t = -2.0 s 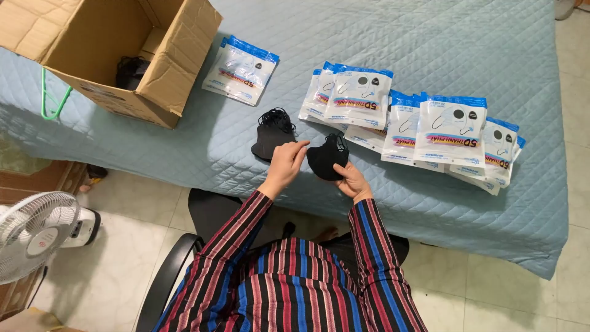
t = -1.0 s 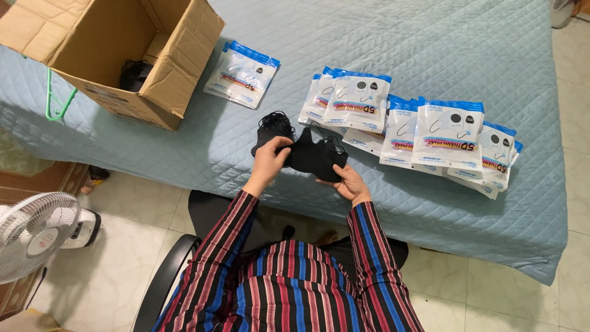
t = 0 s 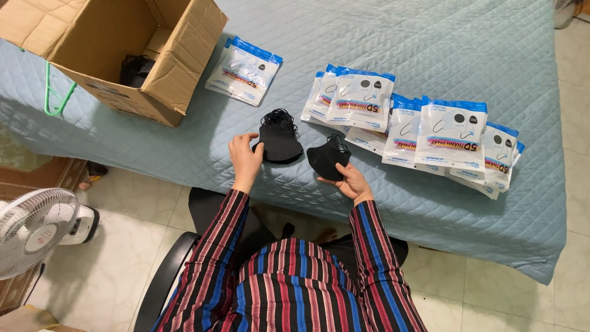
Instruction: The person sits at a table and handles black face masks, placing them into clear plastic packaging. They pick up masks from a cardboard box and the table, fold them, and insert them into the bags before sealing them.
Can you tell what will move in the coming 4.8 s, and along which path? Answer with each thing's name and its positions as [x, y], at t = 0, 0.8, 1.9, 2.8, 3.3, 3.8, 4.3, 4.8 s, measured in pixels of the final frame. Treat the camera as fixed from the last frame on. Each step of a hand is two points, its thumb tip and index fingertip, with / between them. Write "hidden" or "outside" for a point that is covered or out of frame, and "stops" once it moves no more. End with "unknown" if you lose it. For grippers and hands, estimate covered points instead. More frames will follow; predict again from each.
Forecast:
black face mask: hidden hidden [326, 168] [322, 161] [280, 134] [279, 144] stops
left hand: [262, 145]/[257, 137] [310, 151]/[305, 145] [316, 158]/[316, 160] [306, 152]/[304, 152] [261, 132]/[261, 131] [260, 142]/[258, 141] stops

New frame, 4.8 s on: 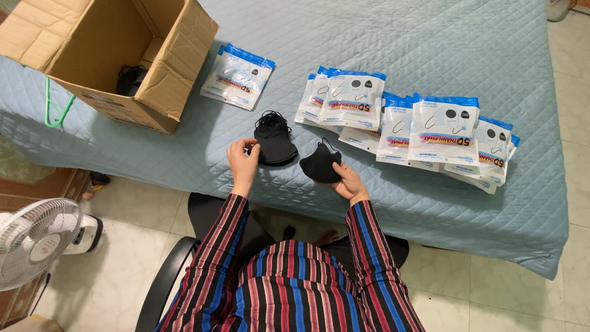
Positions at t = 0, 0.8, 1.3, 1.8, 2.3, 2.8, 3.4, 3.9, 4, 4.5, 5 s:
stack of black face masks: [275, 146] [275, 146] [275, 146] [275, 146] [275, 146] [259, 147] [219, 150] [161, 147] [156, 143] [147, 92] [152, 78]
black face mask: [320, 166] [320, 164] [321, 166] [298, 135] [273, 143] hidden hidden hidden hidden hidden hidden
left hand: [259, 146]/[255, 143] [298, 151]/[299, 157] [306, 161]/[307, 161] [277, 134]/[278, 130] [254, 144]/[253, 140] [274, 150]/[256, 143] [260, 157]/[243, 141] [253, 181]/[250, 137] [250, 177]/[253, 150] [224, 130]/[214, 123] [222, 130]/[211, 122]
right hand: [333, 162]/[323, 156] [332, 162]/[323, 153] [332, 162]/[325, 155] [335, 161]/[323, 148] [332, 161]/[320, 148] [317, 159]/[313, 148] [269, 152]/[273, 155] [253, 167]/[248, 159] [247, 166]/[241, 158] [233, 103]/[237, 91] [229, 89]/[233, 91]

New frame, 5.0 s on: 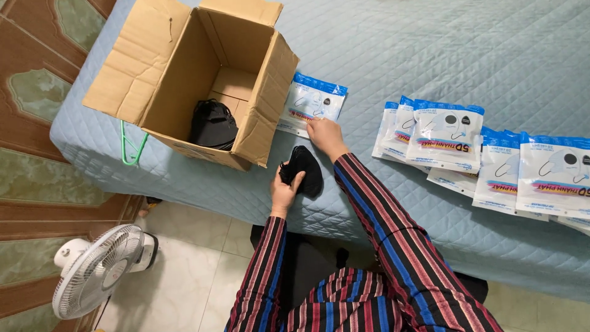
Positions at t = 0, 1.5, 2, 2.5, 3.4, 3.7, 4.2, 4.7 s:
stack of black face masks: [304, 172] [372, 269] [386, 272] [398, 277] [384, 258] hidden hidden hidden
white and blue plastic mask bag: [313, 106] [370, 185] [368, 180] [366, 189] [362, 190] [347, 208] [368, 204] [472, 165]
left hand: [304, 172]/[291, 163] [337, 220]/[331, 193] [353, 214]/[345, 195] [357, 216]/[343, 200] [348, 223]/[340, 204] [354, 211]/[351, 199] [380, 224]/[377, 205] [374, 231]/[377, 218]
right hand: [307, 125]/[309, 126] [350, 203]/[356, 203] [347, 204]/[352, 208] [350, 208]/[355, 212] [350, 213]/[353, 215] [338, 235]/[345, 235] [367, 226]/[368, 216] [478, 187]/[485, 177]

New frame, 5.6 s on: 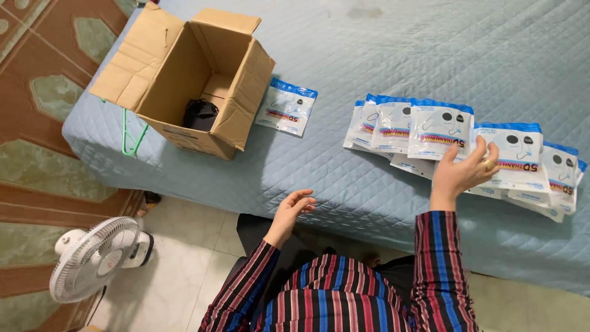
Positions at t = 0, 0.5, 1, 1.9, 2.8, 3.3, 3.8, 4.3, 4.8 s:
thick bundle of black face masks: [200, 115] [200, 115] [215, 121] [195, 121] [198, 75] [275, 195] [306, 214] [340, 244] [351, 201]
left hand: [307, 198]/[312, 193] [218, 132]/[221, 119] [222, 99]/[233, 100] [213, 123]/[216, 126] [200, 85]/[185, 69] [275, 198]/[271, 178] [299, 220]/[300, 208] [320, 236]/[340, 244] [321, 209]/[320, 191]
right hand: [460, 145]/[476, 140] [312, 169]/[318, 151] [317, 169]/[322, 151] [315, 168]/[319, 150] [315, 166]/[319, 149] [315, 168]/[317, 158] [333, 200]/[318, 236] [351, 229]/[337, 233] [359, 208]/[351, 200]

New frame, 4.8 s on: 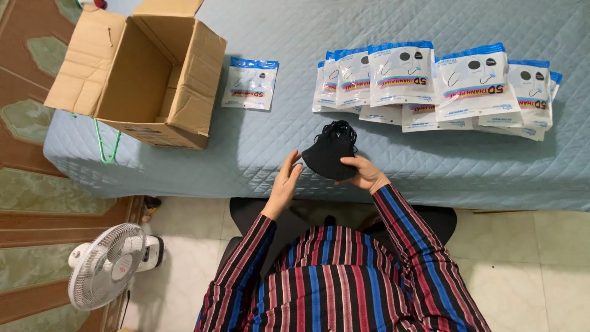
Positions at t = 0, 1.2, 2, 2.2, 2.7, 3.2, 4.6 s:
thick bundle of black face masks: [330, 154] [330, 139] stops
black face mask: hidden hidden hidden hidden [328, 132] [293, 122] [284, 135]
left hand: [299, 165]/[297, 149] [314, 153]/[306, 142] [313, 153]/[301, 139] [311, 153]/[301, 140] [314, 153]/[308, 146] [276, 142]/[273, 138] [269, 147]/[265, 141]
right hand: [340, 160]/[332, 154] [338, 140]/[327, 138] [335, 147]/[328, 137] [336, 149]/[330, 137] [334, 150]/[329, 138] [338, 147]/[332, 137] [340, 146]/[332, 137]

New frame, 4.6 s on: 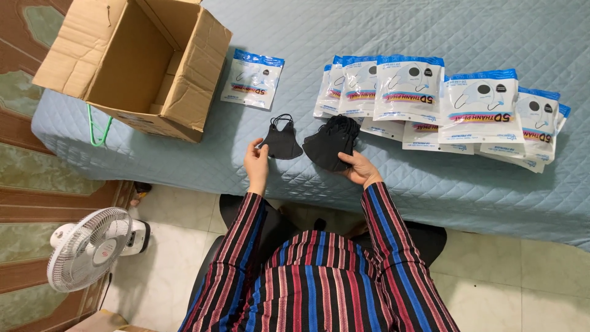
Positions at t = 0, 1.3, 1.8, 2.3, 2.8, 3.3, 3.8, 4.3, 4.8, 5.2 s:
black face mask: hidden [325, 147] [318, 147] [287, 131] [280, 140] stops
left hand: [266, 147]/[262, 140] [311, 153]/[305, 146] [303, 152]/[302, 145] [272, 137]/[268, 129] [266, 147]/[259, 140] [263, 148]/[250, 142] [306, 154]/[296, 140] [311, 159]/[304, 142] [310, 159]/[310, 152] [306, 158]/[307, 149]

